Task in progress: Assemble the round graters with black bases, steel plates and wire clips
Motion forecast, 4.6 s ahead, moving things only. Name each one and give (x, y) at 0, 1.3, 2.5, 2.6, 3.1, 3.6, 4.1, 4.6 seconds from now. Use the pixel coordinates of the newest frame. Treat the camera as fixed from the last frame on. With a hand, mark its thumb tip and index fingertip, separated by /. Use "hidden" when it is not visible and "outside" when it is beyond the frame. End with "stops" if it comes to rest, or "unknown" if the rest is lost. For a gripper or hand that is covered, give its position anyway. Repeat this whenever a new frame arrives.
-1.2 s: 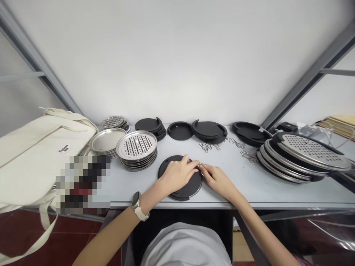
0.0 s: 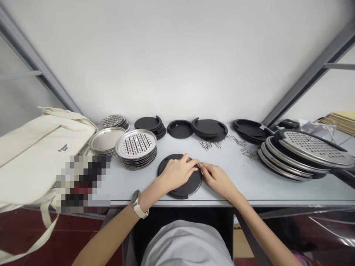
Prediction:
right hand: (201, 166)/(201, 175) (200, 166)/(206, 177) stops

